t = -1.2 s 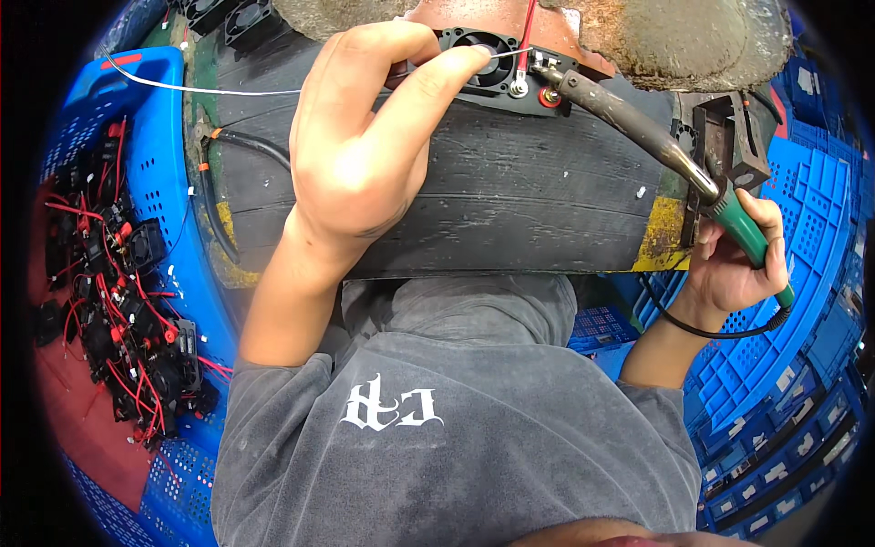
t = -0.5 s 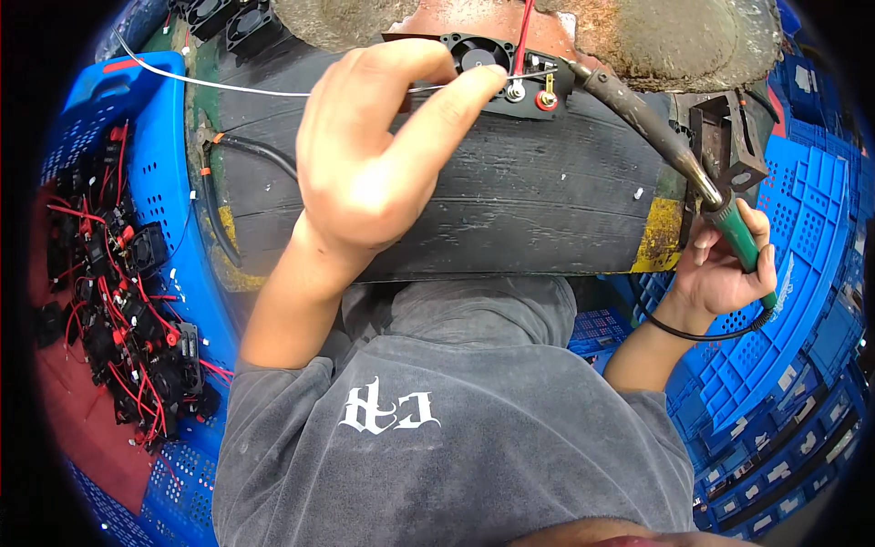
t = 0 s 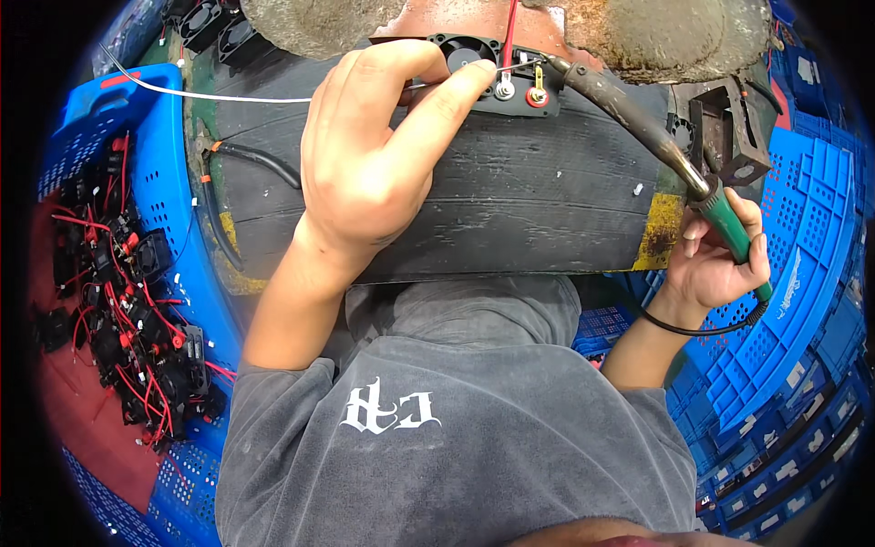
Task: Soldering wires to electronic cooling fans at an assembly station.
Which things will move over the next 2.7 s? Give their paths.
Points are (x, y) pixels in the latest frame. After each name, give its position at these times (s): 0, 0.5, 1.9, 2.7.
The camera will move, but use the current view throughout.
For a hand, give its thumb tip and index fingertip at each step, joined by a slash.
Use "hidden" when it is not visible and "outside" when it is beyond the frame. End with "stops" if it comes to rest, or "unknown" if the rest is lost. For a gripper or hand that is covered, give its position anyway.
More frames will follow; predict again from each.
left hand: (417, 98)/(481, 63) (453, 109)/(484, 69) (453, 111)/(486, 74) (431, 102)/(491, 70)

